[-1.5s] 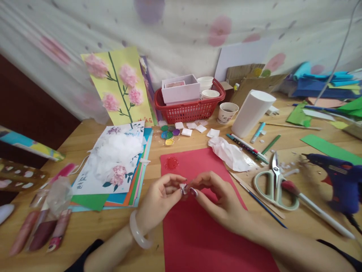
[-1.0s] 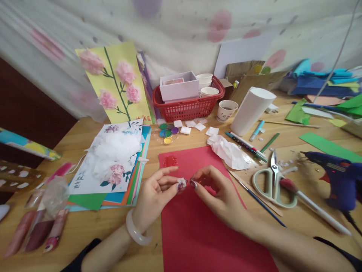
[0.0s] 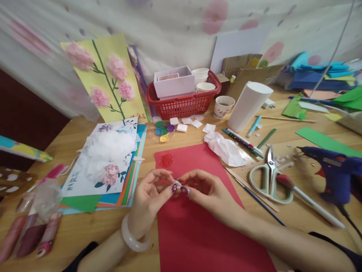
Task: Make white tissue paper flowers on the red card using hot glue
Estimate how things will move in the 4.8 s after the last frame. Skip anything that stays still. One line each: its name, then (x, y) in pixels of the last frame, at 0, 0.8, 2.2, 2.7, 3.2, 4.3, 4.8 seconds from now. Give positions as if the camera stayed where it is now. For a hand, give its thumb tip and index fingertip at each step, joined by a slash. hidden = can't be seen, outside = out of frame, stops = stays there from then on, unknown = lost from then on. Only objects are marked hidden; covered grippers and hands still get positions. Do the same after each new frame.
small white tissue piece: (178, 184) (180, 188) (158, 156) stops
small white tissue piece: (139, 159) (139, 159) hidden hidden hidden (138, 160) (153, 162)
left hand: (175, 185)/(169, 175) (182, 188)/(180, 187) (157, 156)/(161, 156) (159, 156)/(162, 157) (159, 158)/(162, 152) (136, 159)/(139, 155) (151, 165)/(152, 163)
right hand: (182, 188)/(180, 184) (185, 190)/(179, 191) (185, 183)/(185, 188) (185, 184)/(186, 189) (185, 184)/(186, 190) (185, 182)/(187, 189) (200, 180)/(201, 184)

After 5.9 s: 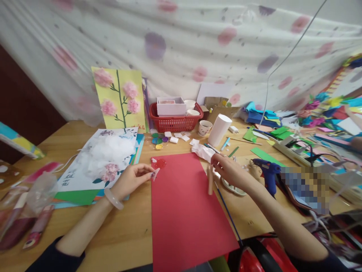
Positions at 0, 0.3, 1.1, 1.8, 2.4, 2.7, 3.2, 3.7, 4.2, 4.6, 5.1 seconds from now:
wooden craft stick: (210, 180) (197, 180) (197, 182) (173, 147) (166, 154) (165, 153) (163, 153) (161, 154) (162, 154) (163, 152) (182, 149)
small white tissue piece: (156, 173) (155, 173) (154, 164) (151, 162) (154, 163) (154, 162) stops
left hand: (154, 175)/(154, 174) (153, 175)/(154, 173) (151, 164)/(151, 163) (150, 163)/(148, 160) (154, 163)/(153, 161) (155, 163)/(155, 161) (155, 162)/(157, 162) (151, 168)/(150, 166) (157, 181)/(158, 180) (155, 181)/(159, 179) (112, 168)/(121, 165)
right hand: (216, 164)/(211, 166) (207, 171)/(199, 171) (204, 182)/(202, 180) (174, 148)/(178, 151) (164, 156)/(166, 157) (163, 156)/(165, 157) (161, 158)/(162, 159) (161, 157)/(161, 159) (162, 156)/(163, 158) (164, 153)/(166, 155) (180, 147)/(181, 149)

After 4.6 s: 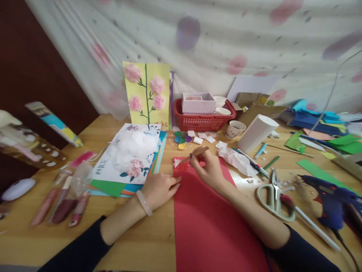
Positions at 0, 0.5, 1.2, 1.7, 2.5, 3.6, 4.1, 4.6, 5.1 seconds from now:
wooden craft stick: (191, 156) (212, 156) (244, 201) (275, 210) (205, 160) (202, 161) (202, 160) (199, 161) (195, 159)
small white tissue piece: hidden hidden (145, 162) (168, 165) (180, 160) (179, 164) (180, 162) stops
left hand: (178, 184)/(181, 183) (137, 165)/(145, 162) (148, 163)/(142, 164) (172, 174)/(161, 173) (180, 166)/(179, 169) (179, 168)/(181, 169) (181, 167)/(182, 164) (175, 165)/(185, 161) (170, 163)/(180, 159)
right hand: (192, 157)/(193, 159) (211, 153)/(210, 154) (243, 209)/(226, 199) (273, 219)/(256, 212) (213, 149)/(201, 162) (210, 150)/(197, 163) (207, 149)/(195, 161) (200, 151)/(191, 162) (196, 151)/(188, 161)

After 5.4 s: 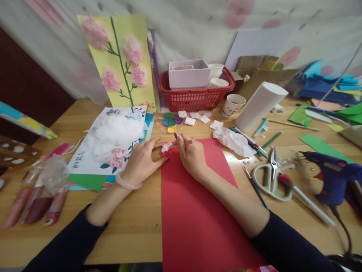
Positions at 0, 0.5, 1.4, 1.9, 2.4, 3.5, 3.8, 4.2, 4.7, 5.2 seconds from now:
wooden craft stick: (180, 144) (186, 139) (184, 142) (187, 143) (183, 144) (183, 144) (183, 144) (197, 137) (201, 135) (196, 139)
left hand: (165, 156)/(163, 139) (158, 152)/(159, 140) (170, 170)/(166, 146) (170, 170)/(166, 146) (170, 170)/(167, 147) (170, 171)/(167, 147) (170, 170)/(166, 147) (145, 149)/(146, 140) (128, 147)/(126, 142) (130, 144)/(127, 142)
right hand: (177, 136)/(174, 143) (202, 125)/(189, 139) (185, 131)/(178, 143) (191, 131)/(180, 145) (183, 133)/(176, 147) (183, 133)/(176, 147) (183, 133)/(176, 145) (202, 127)/(188, 138) (206, 124)/(195, 134) (204, 125)/(194, 137)

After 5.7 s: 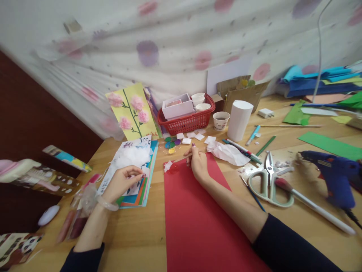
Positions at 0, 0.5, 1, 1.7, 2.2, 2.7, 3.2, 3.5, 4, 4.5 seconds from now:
wooden craft stick: (186, 157) (184, 161) (183, 161) (177, 164) (179, 165) (180, 165) (180, 164) (178, 165) (176, 167) (174, 166)
small white tissue piece: (145, 172) (165, 173) (164, 177) (168, 165) stops
left hand: (144, 175)/(143, 175) (162, 173)/(165, 176) (161, 177)/(163, 180) (164, 172)/(166, 172) (162, 173)/(166, 172) (164, 174)/(166, 173) (163, 172)/(164, 174) (162, 170)/(164, 172) (161, 171)/(164, 173) (157, 169)/(159, 171)
right hand: (192, 144)/(186, 156) (185, 149)/(180, 165) (185, 147)/(180, 163) (172, 160)/(174, 172) (168, 165)/(170, 171) (178, 156)/(175, 168) (176, 155)/(175, 168) (174, 156)/(173, 168) stops

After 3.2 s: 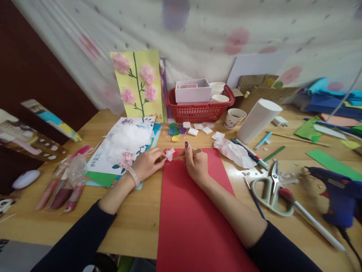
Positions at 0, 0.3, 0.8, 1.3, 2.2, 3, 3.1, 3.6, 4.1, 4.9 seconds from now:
wooden craft stick: (186, 154) (184, 155) (182, 156) (180, 155) (195, 149) (192, 155) (190, 156) (184, 157) (180, 157) (184, 155)
small white tissue piece: hidden hidden hidden hidden hidden (171, 167) (170, 164) (171, 152) stops
left hand: (164, 158)/(165, 161) (164, 157)/(164, 159) (162, 157)/(165, 159) (159, 154)/(161, 156) (133, 150)/(134, 151) (170, 163)/(171, 164) (169, 160)/(170, 160) (168, 157)/(170, 157) (167, 165)/(165, 159) (152, 152)/(153, 149)
right hand: (186, 144)/(179, 157) (183, 145)/(177, 157) (184, 145)/(178, 159) (180, 146)/(176, 158) (202, 136)/(191, 147) (198, 140)/(190, 157) (192, 143)/(185, 159) (181, 149)/(177, 160) (176, 152)/(176, 160) (185, 144)/(179, 158)

